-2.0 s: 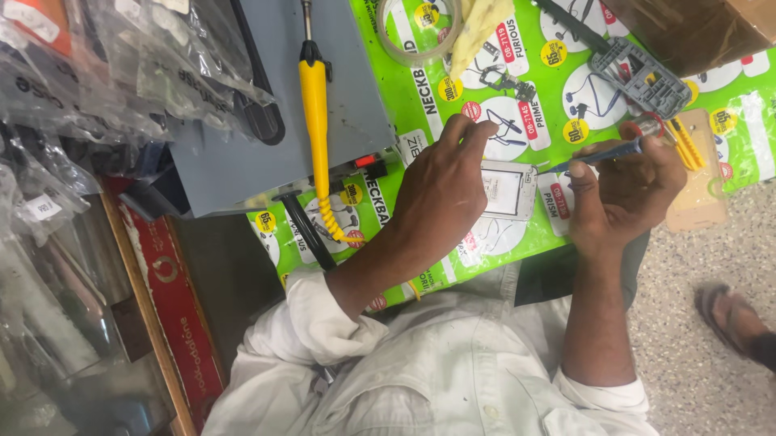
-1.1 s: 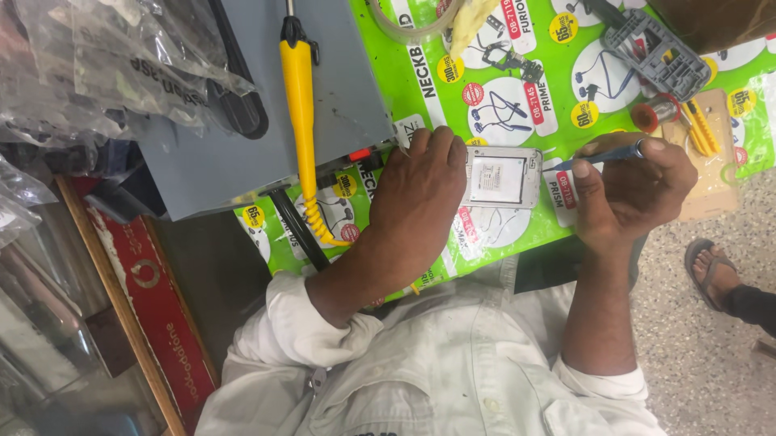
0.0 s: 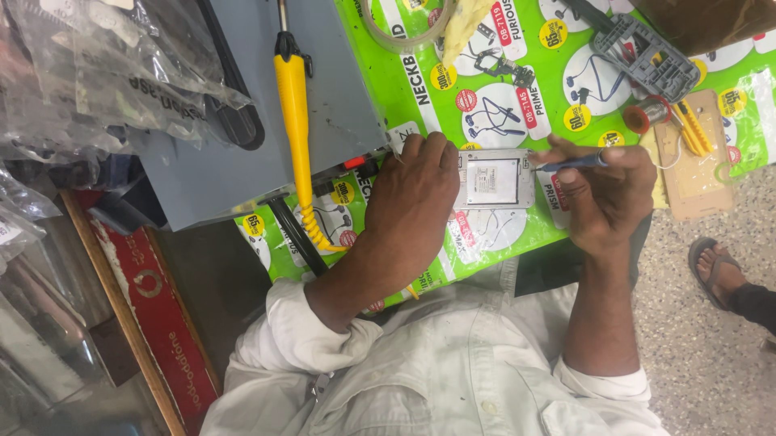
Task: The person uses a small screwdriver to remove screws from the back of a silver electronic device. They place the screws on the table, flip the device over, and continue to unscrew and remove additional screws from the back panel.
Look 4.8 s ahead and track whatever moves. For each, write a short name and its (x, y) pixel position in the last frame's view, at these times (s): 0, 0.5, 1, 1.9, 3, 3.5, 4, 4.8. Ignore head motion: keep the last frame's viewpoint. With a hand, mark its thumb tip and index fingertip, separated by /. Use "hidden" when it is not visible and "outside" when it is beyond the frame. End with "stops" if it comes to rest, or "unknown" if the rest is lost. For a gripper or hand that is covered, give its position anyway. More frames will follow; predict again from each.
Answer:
small blue screwdriver: (575, 162) (575, 157) (583, 166) (581, 177) (592, 183) (605, 175) (603, 167) (580, 180)
silver phone with open back: (484, 179) (486, 178) (488, 179) (492, 190) (495, 191) (494, 190) stops
left hand: (433, 192)/(441, 170) (436, 191)/(444, 169) (442, 196)/(446, 171) (447, 209)/(451, 180) (451, 211)/(455, 181) (450, 214)/(454, 178) (451, 213)/(454, 177) (445, 206)/(449, 178)
right hand: (561, 175)/(602, 152) (569, 174)/(605, 149) (561, 170)/(626, 154) (564, 190)/(625, 172) (575, 184)/(635, 173) (591, 175)/(658, 168) (587, 173)/(653, 156) (548, 186)/(620, 181)

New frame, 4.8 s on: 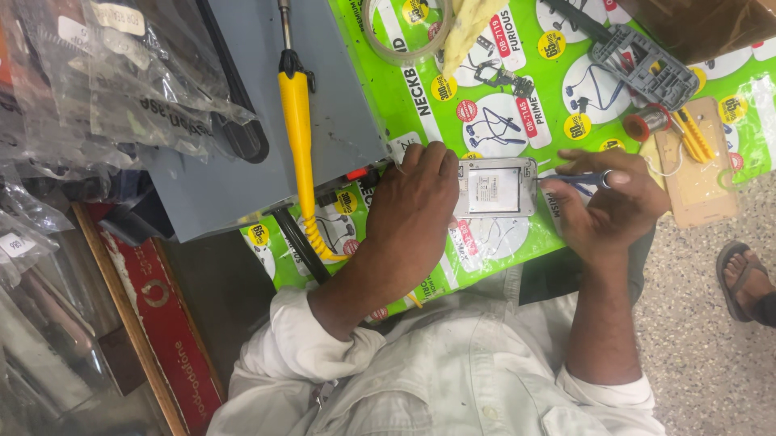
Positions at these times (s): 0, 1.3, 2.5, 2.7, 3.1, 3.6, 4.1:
small blue screwdriver: (577, 178) (595, 169) (578, 185) (587, 186) (589, 185) (609, 182) (610, 181)
left hand: (442, 209)/(444, 180) (444, 214)/(446, 181) (449, 218)/(450, 185) (448, 221)/(451, 189) stops
right hand: (545, 185)/(617, 177) (588, 172)/(647, 161) (567, 197)/(616, 181) (576, 187)/(636, 174) (580, 196)/(624, 177) (601, 186)/(659, 179) (601, 186)/(659, 174)

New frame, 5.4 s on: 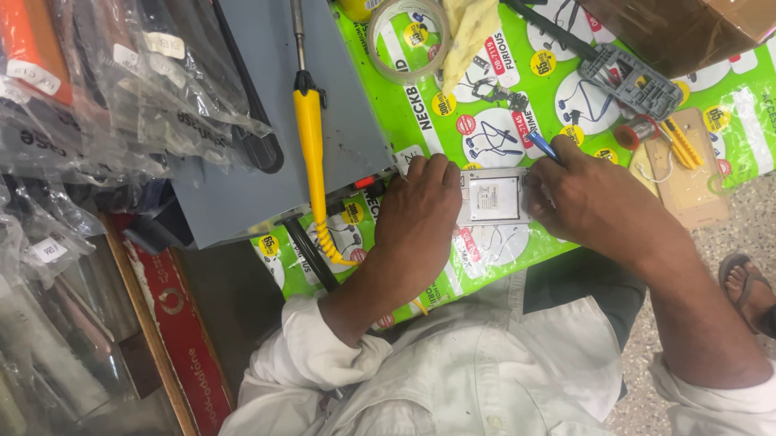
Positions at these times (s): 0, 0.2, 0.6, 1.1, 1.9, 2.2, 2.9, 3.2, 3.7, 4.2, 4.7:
small blue screwdriver: (544, 147) (541, 148) (532, 118) (487, 97) (496, 115) (493, 123) (473, 109) (410, 21) (300, 33) (603, 147) (576, 181)
silver phone with open back: (485, 197) (485, 199) (487, 198) (482, 194) (476, 191) (479, 196) (470, 196) (454, 202) (455, 205) (462, 197) (478, 190)
left hand: (442, 216)/(446, 191) (440, 214)/(446, 191) (441, 214)/(448, 187) (439, 213)/(443, 183) (429, 206)/(437, 180) (433, 211)/(442, 187) (426, 209)/(432, 184) (412, 216)/(417, 197) (410, 220)/(420, 197) (420, 208)/(429, 187) (437, 201)/(442, 180)
right hand: (532, 202)/(545, 184) (529, 203)/(545, 184) (529, 183)/(537, 162) (488, 158)/(493, 142) (503, 156)/(486, 140) (494, 159)/(490, 147) (479, 155)/(467, 138) (399, 103)/(383, 91) (304, 94)/(287, 83) (579, 167)/(663, 106) (547, 178)/(605, 173)

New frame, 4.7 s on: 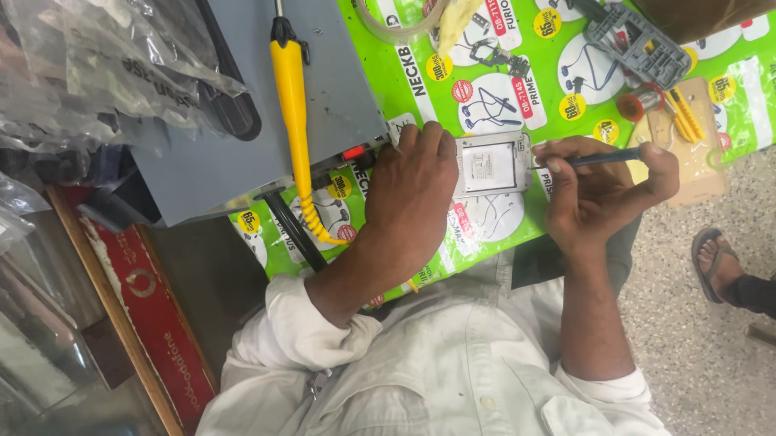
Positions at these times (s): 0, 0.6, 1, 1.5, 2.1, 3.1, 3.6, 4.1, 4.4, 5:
small blue screwdriver: (594, 159) (564, 166) (576, 162) (583, 150) (583, 158) (578, 158) (574, 161) (588, 151) (587, 152) (676, 138)
silver phone with open back: (480, 167) (483, 161) (488, 158) (490, 156) (496, 160) (498, 156) (496, 153) (497, 152) (495, 151) (496, 157)
left hand: (433, 179)/(439, 155) (435, 175)/(442, 149) (441, 173)/(448, 149) (442, 175)/(450, 147) (453, 185)/(456, 151) (452, 178)/(459, 148) (450, 170)/(456, 145) (450, 174)/(456, 146) (450, 171)/(456, 144) (448, 175)/(454, 150)
right hand: (559, 155)/(631, 151) (528, 165)/(591, 158) (559, 167)/(599, 149) (566, 156)/(609, 137) (567, 171)/(605, 152) (560, 172)/(606, 152) (558, 164)/(602, 150) (580, 158)/(626, 135) (569, 161)/(629, 140) (596, 155)/(638, 135)

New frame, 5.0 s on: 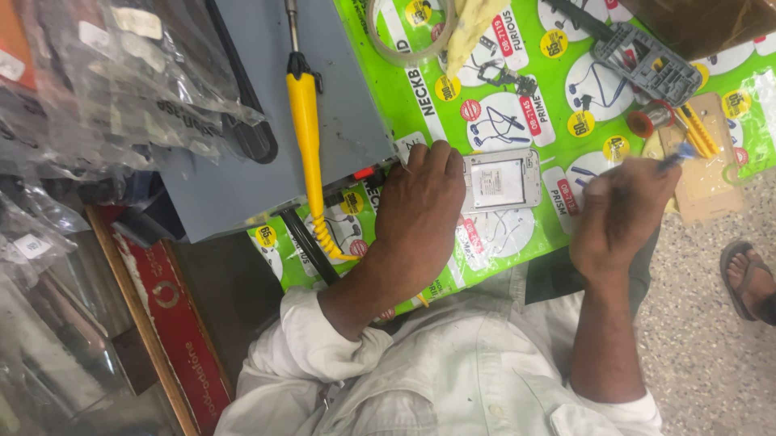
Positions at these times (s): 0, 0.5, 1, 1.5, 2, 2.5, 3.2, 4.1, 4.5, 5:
small blue screwdriver: (667, 163) (574, 166) (638, 93) (356, 21) (685, 179) (611, 200) (576, 201) (595, 187) (606, 187) (588, 183)
silver phone with open back: (490, 182) (490, 187) (488, 199) (478, 214) (507, 186) (518, 192) (519, 183) (517, 174) (518, 172) (512, 170)
left hand: (444, 198)/(449, 175) (447, 204)/(454, 177) (445, 209)/(452, 185) (435, 217)/(445, 184) (479, 223)/(469, 176) (490, 232)/(484, 177) (489, 223)/(479, 172) (489, 214)/(479, 166) (490, 211)/(480, 164) (484, 208)/(477, 159)
right hand: (590, 179)/(628, 161) (547, 199)/(551, 188) (557, 159)/(560, 141) (350, 90)/(328, 71) (621, 179)/(732, 162) (574, 204)/(645, 192) (561, 210)/(596, 202) (570, 193)/(628, 180) (580, 189)/(637, 175) (574, 196)/(617, 178)

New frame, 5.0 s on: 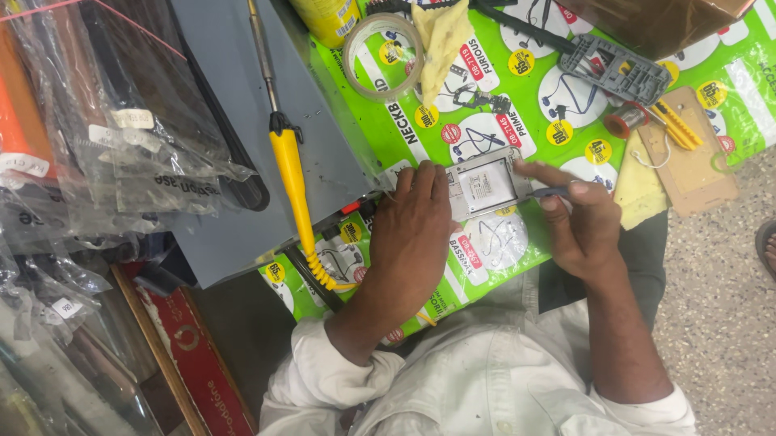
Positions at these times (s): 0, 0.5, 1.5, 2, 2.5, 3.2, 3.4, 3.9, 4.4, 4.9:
small blue screwdriver: (549, 191) (560, 194) (551, 203) (549, 205) (613, 170) (523, 171) (521, 178) (511, 165) (430, 36) (306, 28)
silver phone with open back: (477, 187) (475, 187) (471, 193) (471, 197) (467, 199) (456, 203) (454, 200) (461, 200) (451, 202) (434, 202)
left hand: (457, 226)/(441, 180) (453, 226)/(438, 181) (448, 231)/(434, 185) (452, 236)/(433, 195) (444, 234)/(429, 187) (420, 224)/(422, 201) (417, 222)/(417, 199) (424, 222)/(422, 203) (415, 223)/(415, 207) (405, 224)/(403, 194)
right hand: (542, 205)/(571, 185) (542, 197)/(589, 181) (539, 204)/(581, 193) (546, 212)/(587, 200) (561, 193)/(568, 181) (518, 221)/(530, 197) (522, 218)/(524, 198) (522, 217)/(532, 190) (449, 168)/(437, 108) (333, 111)/(296, 86)

